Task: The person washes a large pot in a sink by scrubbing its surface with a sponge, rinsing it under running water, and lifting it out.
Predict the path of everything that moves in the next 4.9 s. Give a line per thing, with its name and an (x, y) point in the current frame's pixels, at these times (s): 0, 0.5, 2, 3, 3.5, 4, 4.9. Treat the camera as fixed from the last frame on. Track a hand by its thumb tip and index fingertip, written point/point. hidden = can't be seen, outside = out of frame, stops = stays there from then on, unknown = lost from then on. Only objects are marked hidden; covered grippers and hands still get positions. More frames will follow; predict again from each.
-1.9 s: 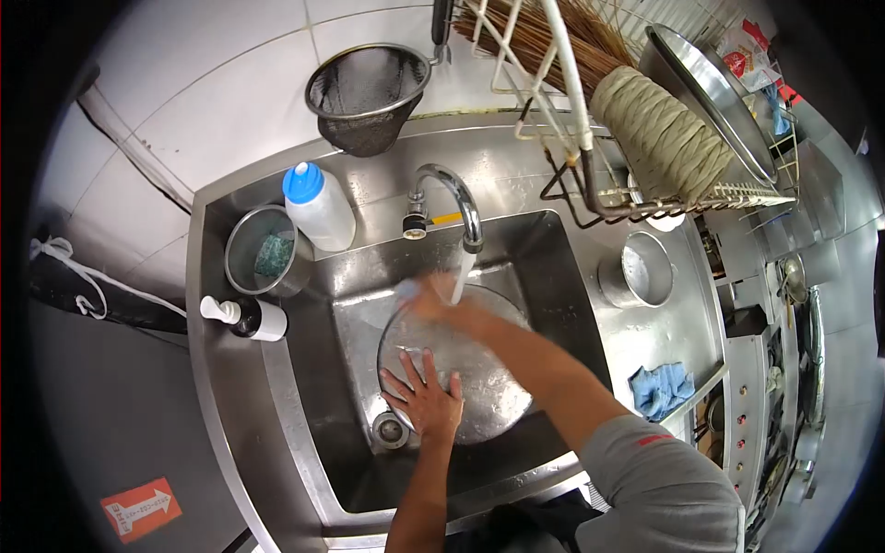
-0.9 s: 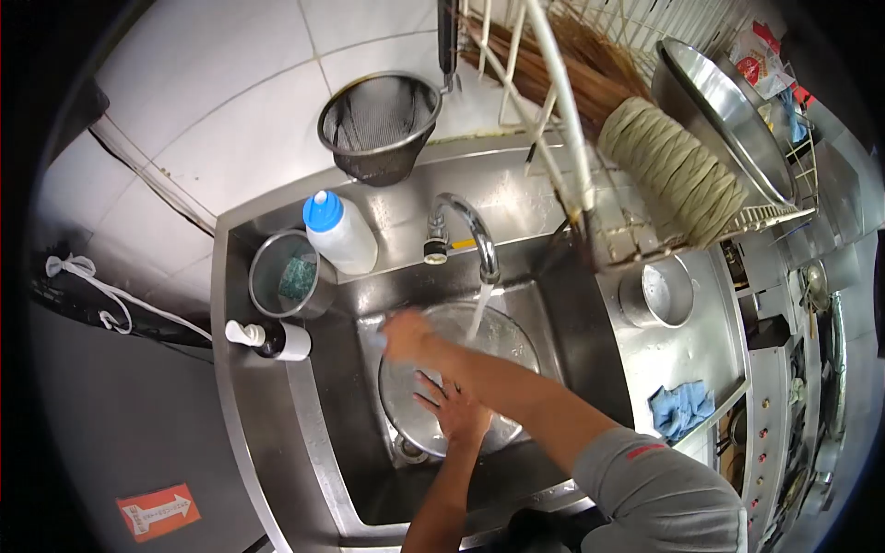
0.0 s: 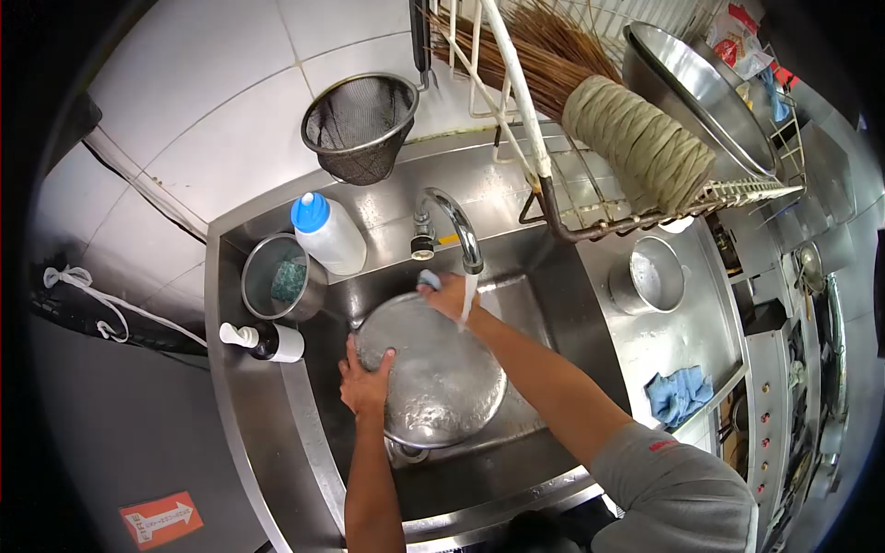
large stainless steel pot: (430, 369) (455, 378) (427, 377) (422, 411) (428, 413) (462, 393) (491, 367)
blue sponge: (430, 282) (520, 430) (513, 380) (453, 335) (419, 308) (498, 321) (405, 356)
left hand: (392, 355)/(350, 340) (420, 405)/(377, 412) (388, 370)/(351, 355) (394, 396)/(356, 383) (385, 398)/(357, 389) (432, 412)/(399, 408) (413, 377)/(426, 369)
right hand: (428, 288)/(447, 283) (529, 394)/(503, 397) (508, 354)/(506, 364) (479, 303)/(475, 315) (416, 330)/(414, 314) (483, 344)/(488, 316) (406, 357)/(409, 343)

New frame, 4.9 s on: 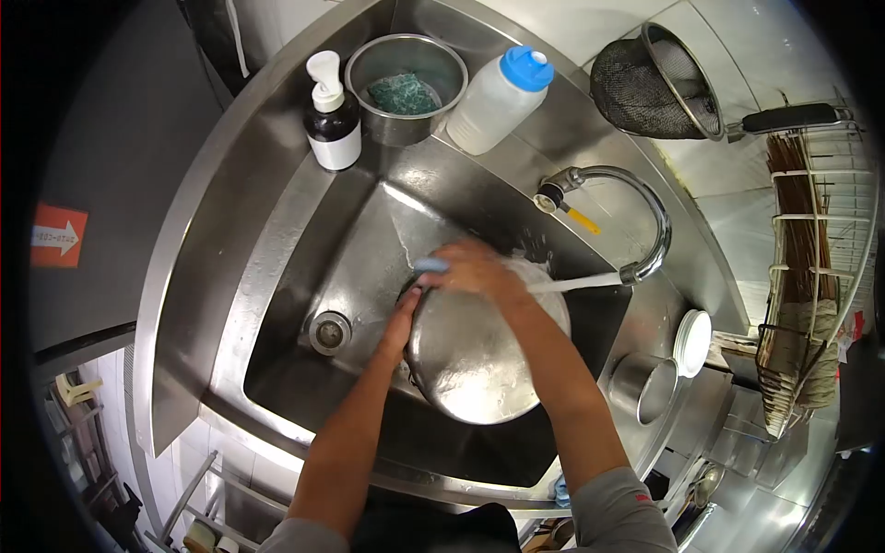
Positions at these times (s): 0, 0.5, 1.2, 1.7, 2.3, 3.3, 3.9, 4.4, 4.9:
large stainless steel pot: (485, 341) (475, 346) (468, 350) (471, 349) (477, 350) (488, 338) (497, 326) stops
blue sponge: (431, 265) (569, 376) (529, 253) (519, 290) (488, 260) (481, 418) (556, 327) (665, 415) (660, 390)
left hand: (413, 288)/(423, 288) (482, 306)/(458, 263) (484, 334)/(488, 297) (470, 341)/(477, 328) (483, 356)/(489, 327) (435, 337)/(413, 307) (415, 275)/(432, 278) (398, 319)/(416, 321) (402, 320)/(407, 334)
right hand: (434, 268)/(443, 256) (577, 340)/(566, 348) (512, 268)/(522, 259) (503, 297)/(520, 279) (473, 265)/(486, 252) (514, 404)/(494, 386) (552, 347)/(574, 332) (648, 431)/(666, 412) (545, 371)/(564, 358)

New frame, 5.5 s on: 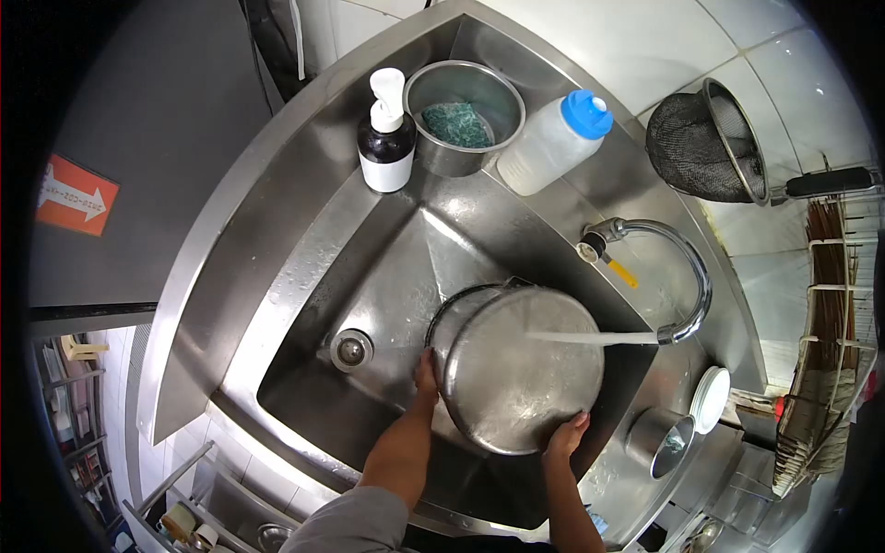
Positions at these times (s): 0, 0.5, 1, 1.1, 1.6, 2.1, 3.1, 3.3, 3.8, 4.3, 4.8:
large stainless steel pot: (519, 368) (510, 363) (507, 356) (508, 362) (514, 371) (492, 361) (485, 359) (485, 355) (478, 367) (483, 377) (522, 375)
left hand: (423, 347)/(433, 347) (410, 327)/(404, 344) (464, 310)/(444, 323) (475, 314)/(451, 329) (514, 453)/(504, 441) (411, 367)/(445, 310) (553, 319)/(556, 300) (551, 314)/(552, 286) (456, 356)/(448, 323) (469, 338)/(468, 302) (520, 296)/(523, 284)
right hand: (586, 411)/(586, 414) (580, 399)/(596, 390) (615, 369)/(610, 352) (617, 359)/(612, 342) (596, 323)/(567, 323) (577, 298)/(555, 292) (584, 300)/(561, 291) (570, 316)/(542, 304) (552, 327)/(538, 307) (571, 312)/(541, 295) (584, 324)/(554, 304)

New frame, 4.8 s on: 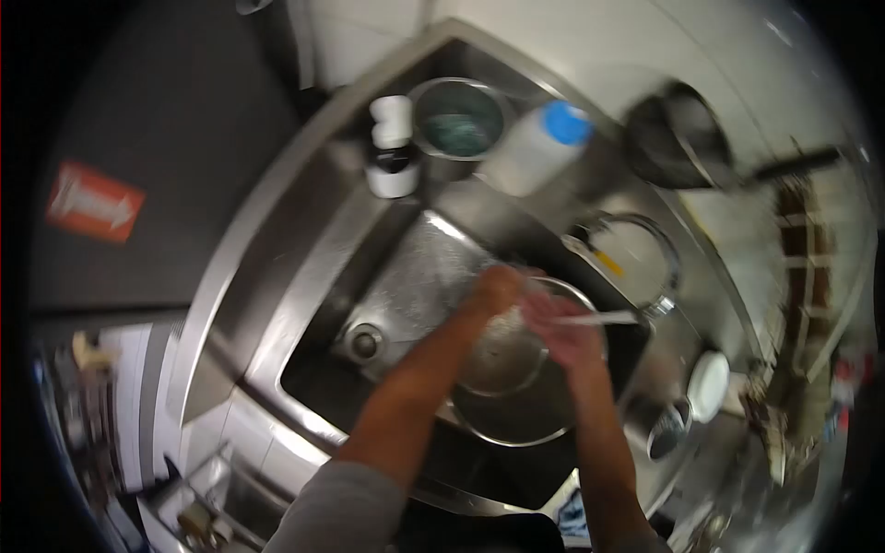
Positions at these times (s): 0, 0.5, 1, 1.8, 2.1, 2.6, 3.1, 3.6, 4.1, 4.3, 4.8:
large stainless steel pot: (523, 362) (525, 361) (536, 361) (534, 368) (525, 372) (539, 355) (511, 356) (492, 390) (465, 490) (461, 504) (467, 486)
left hand: (519, 289)/(522, 278) (446, 348)/(444, 313) (496, 314)/(493, 277) (507, 307)/(512, 280) (437, 356)/(437, 357) (465, 319)/(456, 330) (575, 357)/(549, 349) (497, 475)/(505, 437) outside/(448, 531) outside/(425, 549) outside
right hand: (573, 310)/(547, 293) (566, 308)/(545, 300) (565, 307)/(543, 299) (562, 300)/(532, 298) (553, 301)/(530, 296) (557, 304)/(532, 299) (570, 350)/(556, 343) (478, 450)/(484, 429) (443, 550)/(419, 533) (538, 545)/(528, 524) (566, 327)/(575, 306)

